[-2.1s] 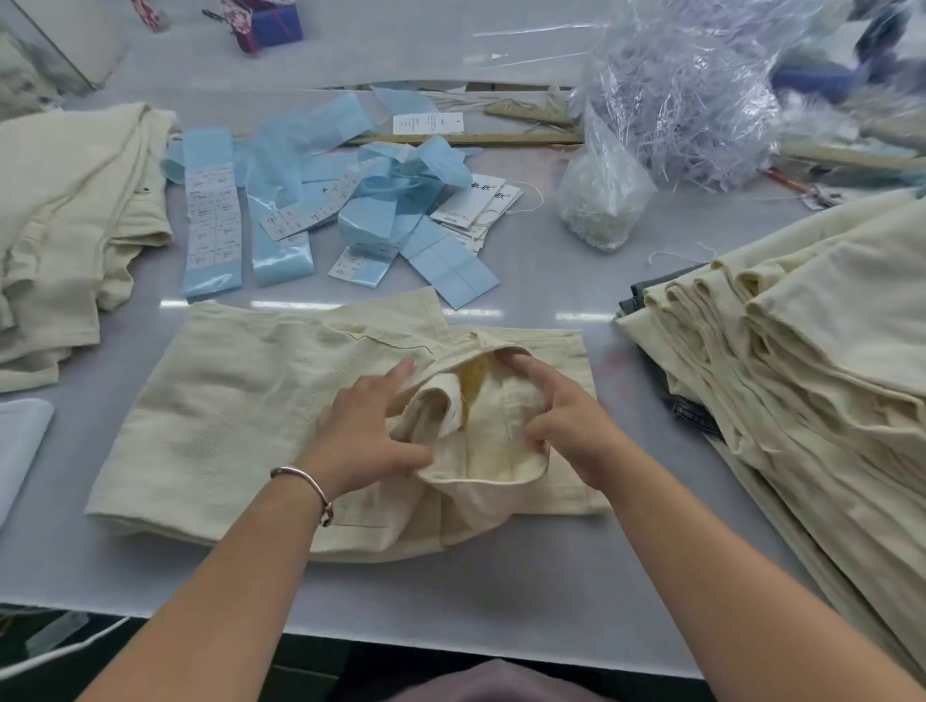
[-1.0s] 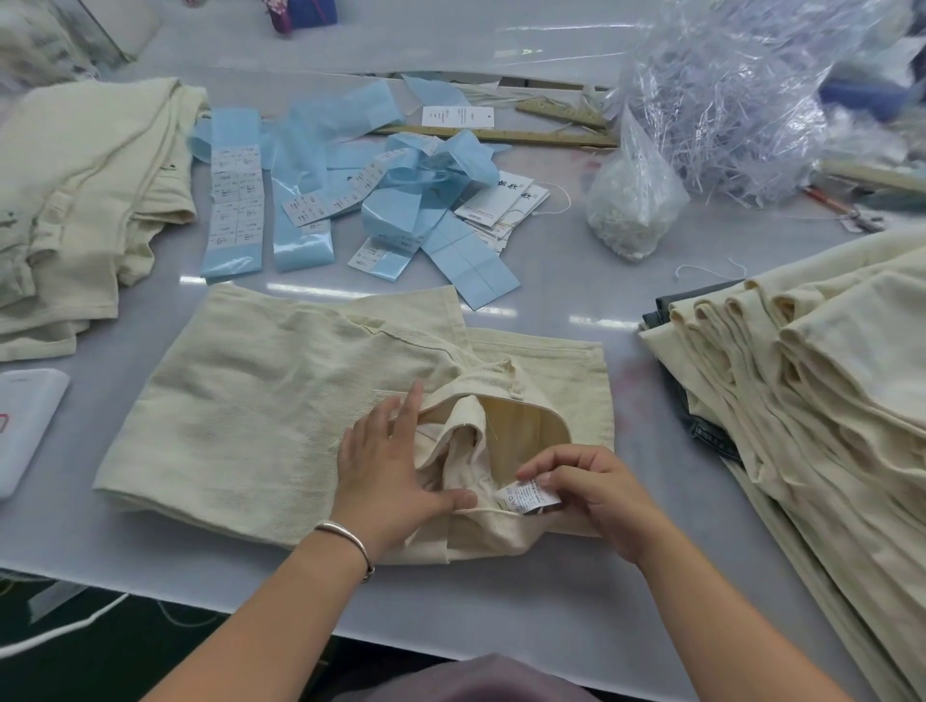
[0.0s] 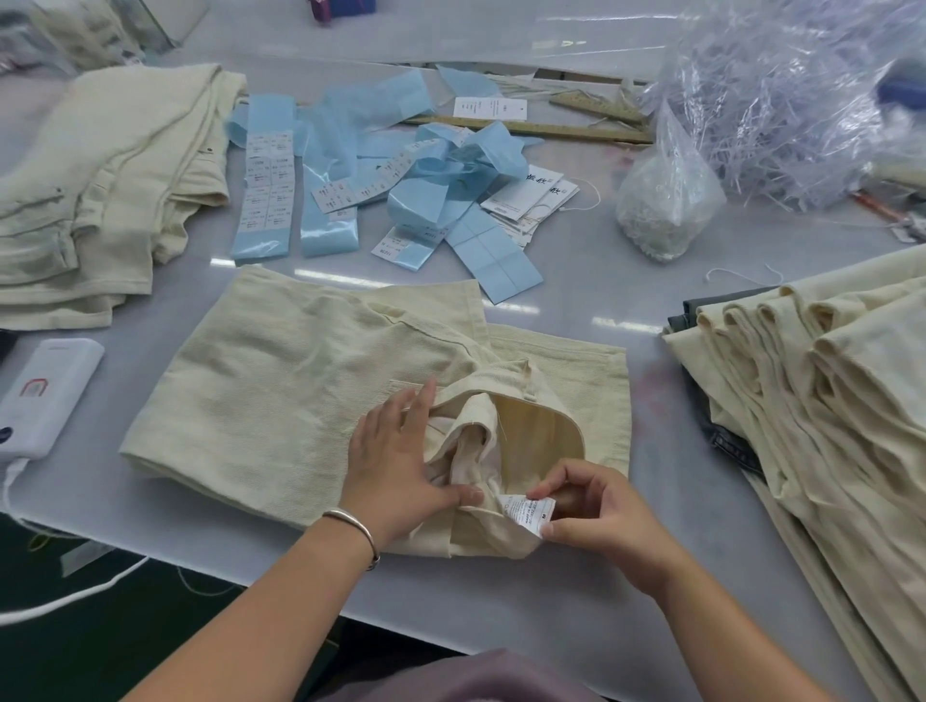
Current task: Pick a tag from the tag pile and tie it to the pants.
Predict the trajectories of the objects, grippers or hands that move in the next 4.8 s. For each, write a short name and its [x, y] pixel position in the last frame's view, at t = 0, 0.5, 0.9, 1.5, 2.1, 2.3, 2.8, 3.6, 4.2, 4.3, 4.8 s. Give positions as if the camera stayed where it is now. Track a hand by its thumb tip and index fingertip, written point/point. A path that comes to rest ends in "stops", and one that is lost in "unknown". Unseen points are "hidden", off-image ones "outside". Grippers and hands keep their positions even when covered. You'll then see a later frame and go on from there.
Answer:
cream folded pants: [376, 412] [376, 411] [379, 412] [407, 407] [395, 357] stops
blue sticker backing strip: [268, 181] [268, 181] [268, 181] [268, 181] [268, 181] [271, 171] [269, 178] [250, 183] [246, 198] [244, 198] [250, 192]
small white size sticker: hidden hidden hidden hidden hidden hidden hidden [218, 208] [210, 214] [205, 211] [179, 193]
left hand: [485, 491]/[430, 371] [488, 483]/[433, 372] [511, 418]/[506, 405] [244, 324]/[249, 309] [275, 233]/[231, 197] [271, 231]/[239, 206] [266, 238]/[234, 219] [228, 213]/[202, 206] [218, 209]/[213, 196] [212, 204]/[213, 197] [175, 203]/[170, 199]
right hand: [541, 531]/[536, 504] [572, 493]/[557, 469] [578, 387]/[564, 412] [370, 338]/[355, 320] [279, 261]/[270, 246] [273, 247]/[262, 236] [270, 247]/[261, 240] [240, 208]/[241, 198] [234, 188]/[229, 192] [235, 190]/[228, 193] [235, 179]/[243, 185]

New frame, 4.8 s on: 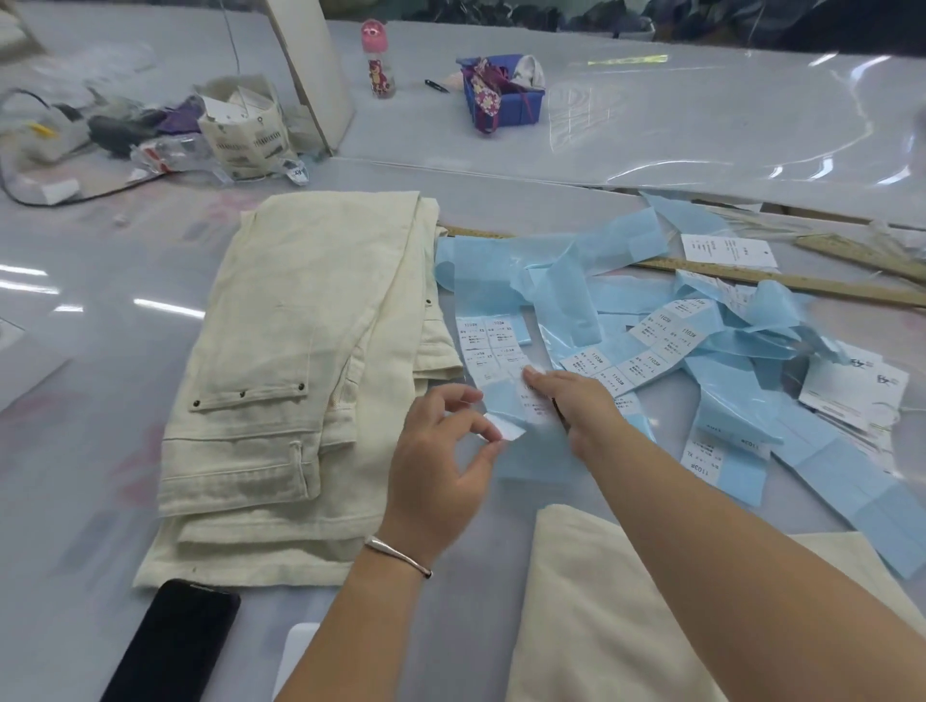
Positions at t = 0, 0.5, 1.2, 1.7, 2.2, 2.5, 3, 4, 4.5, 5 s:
small white size sticker: [503, 427] [525, 518] outside outside [893, 448] [815, 393] [910, 421] outside outside outside
white hang tag with black characters: hidden hidden hidden hidden [864, 383] [876, 375] outside outside outside outside
left hand: [496, 439]/[493, 436] [493, 489]/[511, 492] outside outside [897, 490]/[895, 457] [879, 479]/[824, 402] outside/[834, 379] outside outside outside
right hand: [518, 373]/[525, 379] [534, 497]/[537, 489] outside outside [836, 408]/[849, 387] [858, 399]/[856, 402] outside outside outside outside

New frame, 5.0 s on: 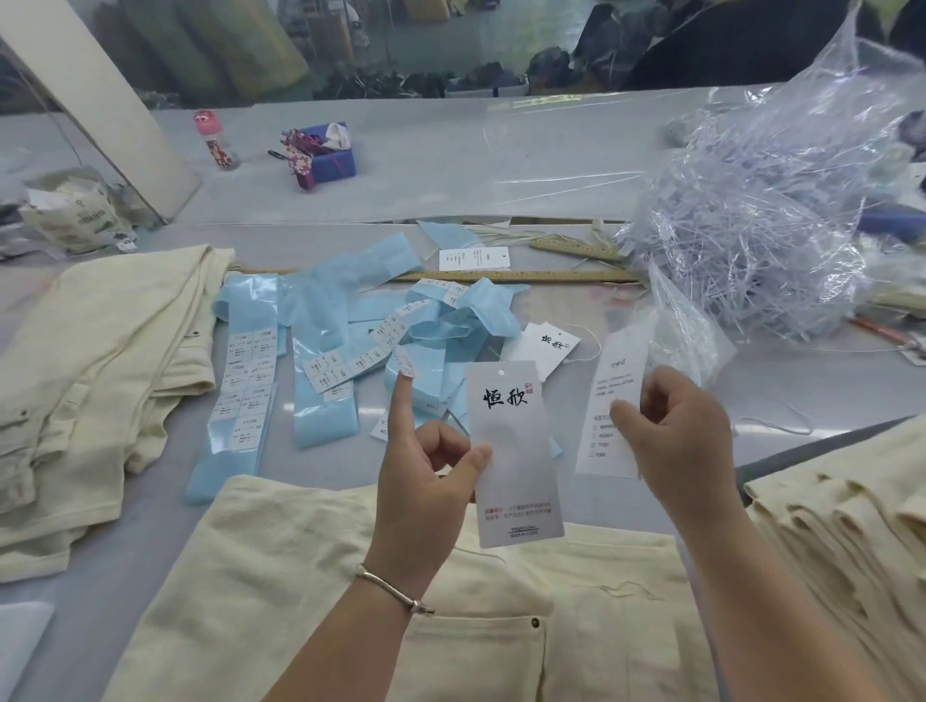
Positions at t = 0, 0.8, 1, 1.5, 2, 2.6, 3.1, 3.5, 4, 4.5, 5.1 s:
small white size sticker: [404, 362] [445, 342] [455, 341] [447, 346] [348, 359] [323, 379] [272, 434] [307, 560] [316, 560] [298, 559] [330, 591]
white hang tag with black characters: [514, 454] [508, 479] [528, 491] [537, 500] [465, 475] [444, 483] [434, 532] [335, 596] [325, 592] [289, 594] [317, 617]
white hang tag with black characters: [615, 401] [522, 409] stops
white hang tag with black characters: hidden hidden hidden [573, 538] [552, 344] [537, 352] stops
left hand: [482, 444]/[408, 361] [511, 442]/[462, 347] [545, 458]/[469, 342] [545, 476]/[469, 351] [428, 447]/[365, 365] [405, 461]/[345, 385] [287, 498]/[279, 457] [297, 592]/[312, 576] [321, 588]/[297, 583] [300, 616]/[249, 477] [297, 648]/[282, 467]
right hand: [621, 405]/[630, 414] [480, 499]/[536, 479] [511, 514]/[549, 480] [558, 515]/[579, 493] [580, 393]/[572, 375] [487, 420]/[478, 408] [432, 558]/[459, 471] [335, 651]/[389, 507] [323, 646]/[366, 510] [282, 639]/[361, 499] [305, 628]/[365, 517]

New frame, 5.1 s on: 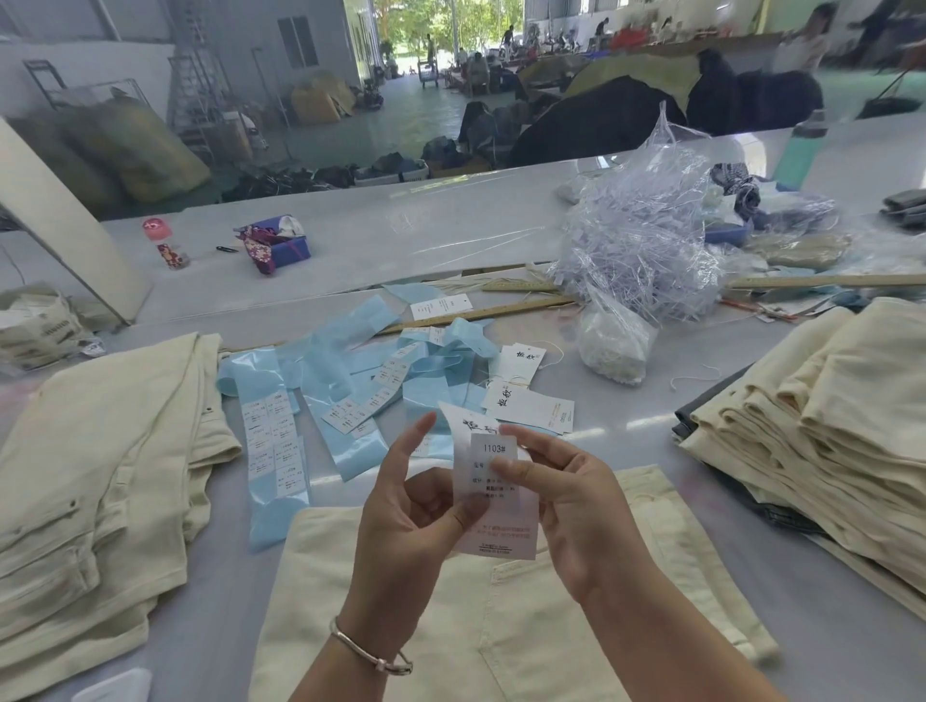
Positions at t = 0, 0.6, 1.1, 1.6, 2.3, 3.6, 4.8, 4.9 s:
small white size sticker: [493, 468] [515, 497] [577, 458] [581, 407] [573, 421] [406, 582] [347, 626] [342, 639]
white hang tag with black characters: [491, 485] [515, 494] [574, 455] [580, 410] [574, 423] [406, 587] [342, 622] [338, 641]
thin white tag string: [694, 379] [694, 379] [694, 379] [659, 369] [626, 383] hidden [402, 537] [394, 535]
left hand: [487, 501]/[437, 411] [528, 487]/[518, 458] [568, 413]/[556, 454] [576, 402]/[576, 397] [573, 413]/[575, 409] [410, 558]/[434, 538] [369, 604]/[353, 559] [372, 599]/[357, 541]
right hand: [498, 474]/[493, 432] [511, 443]/[529, 399] [604, 406]/[599, 384] [671, 375]/[667, 366] [624, 387]/[624, 391] [416, 545]/[397, 553] [396, 538]/[391, 560] [383, 542]/[388, 570]

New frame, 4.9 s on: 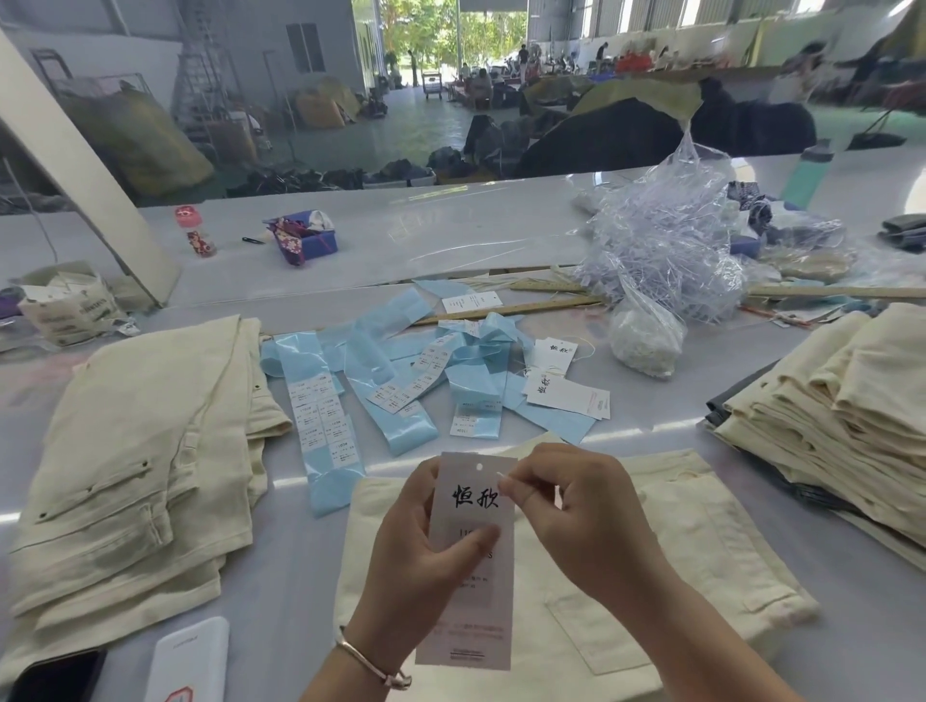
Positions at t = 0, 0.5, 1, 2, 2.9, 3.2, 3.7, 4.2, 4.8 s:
cream folded pants: [564, 572] [564, 572] [564, 572] [564, 572] [543, 585] [560, 578] [575, 576] [589, 574] [612, 568]
small white size sticker: [473, 557] [488, 566] hidden hidden [815, 491] [808, 498] [817, 515] [813, 518] hidden
white hang tag with black characters: [470, 559] [484, 560] [509, 527] [772, 471] [809, 490] [805, 497] [813, 514] [813, 517] [816, 554]
thin white tag string: [501, 478] [510, 463] [525, 476] [808, 401] [793, 540] [788, 550] [776, 560] [773, 560] [782, 577]
left hand: [496, 526]/[481, 475] [499, 510]/[512, 463] [524, 494]/[526, 478] [672, 497]/[679, 483] [756, 581]/[744, 585] [748, 569]/[755, 574] [731, 583]/[739, 570] [728, 576]/[743, 574] [726, 535]/[723, 534]
right hand: [503, 477]/[512, 499] [511, 466]/[516, 495] [526, 482]/[533, 512] [806, 382]/[802, 386] [777, 586]/[794, 589] [768, 574]/[780, 583] [771, 571]/[771, 587] [756, 572]/[758, 590] [784, 580]/[774, 568]

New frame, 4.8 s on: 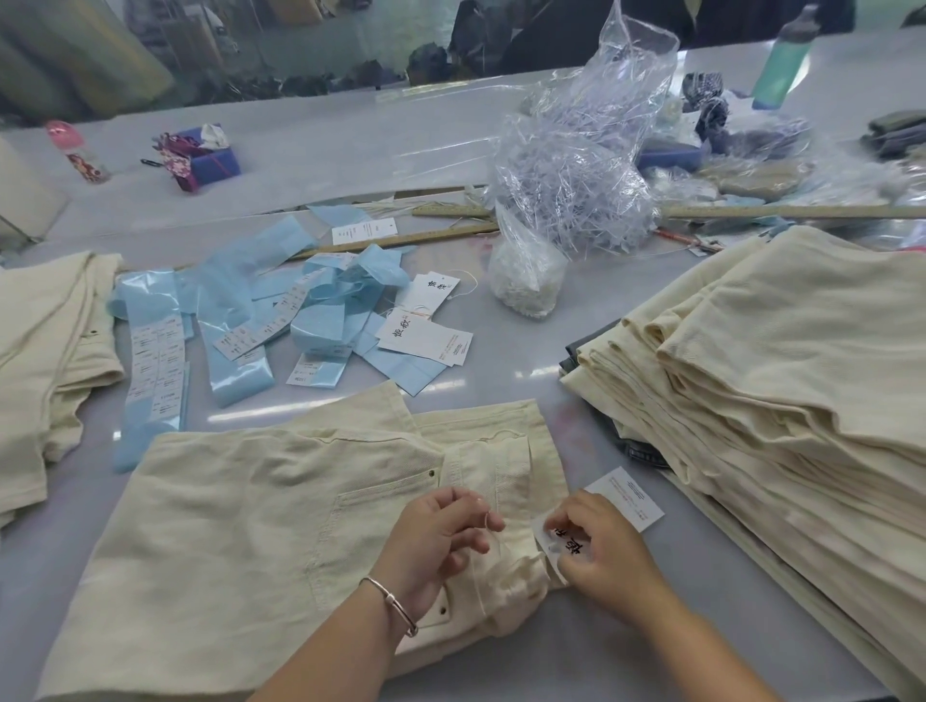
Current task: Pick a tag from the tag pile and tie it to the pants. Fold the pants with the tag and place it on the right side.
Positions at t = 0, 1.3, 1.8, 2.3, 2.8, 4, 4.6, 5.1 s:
cream folded pants: [318, 543] [318, 543] [318, 543] [318, 543] [318, 543] [417, 549] hidden outside
small white size sticker: hidden [582, 571] [580, 573] [581, 590] [581, 589] hidden hidden hidden
white hang tag with black characters: [602, 521] [575, 568] [577, 573] [576, 589] [578, 589] outside hidden hidden
thin white tag string: [538, 550] [543, 521] [532, 525] [532, 529] hidden hidden hidden hidden
left hand: [490, 505]/[482, 504] [538, 504]/[532, 527] [539, 515]/[528, 536] [538, 519]/[529, 542] [431, 491]/[420, 500] [209, 482]/[212, 430] outside [778, 356]/[746, 275]
right hand: [558, 548]/[551, 536] [547, 521]/[554, 506] [539, 520]/[551, 506] [534, 522]/[549, 514] [499, 463]/[484, 431] [479, 523]/[506, 463] unknown

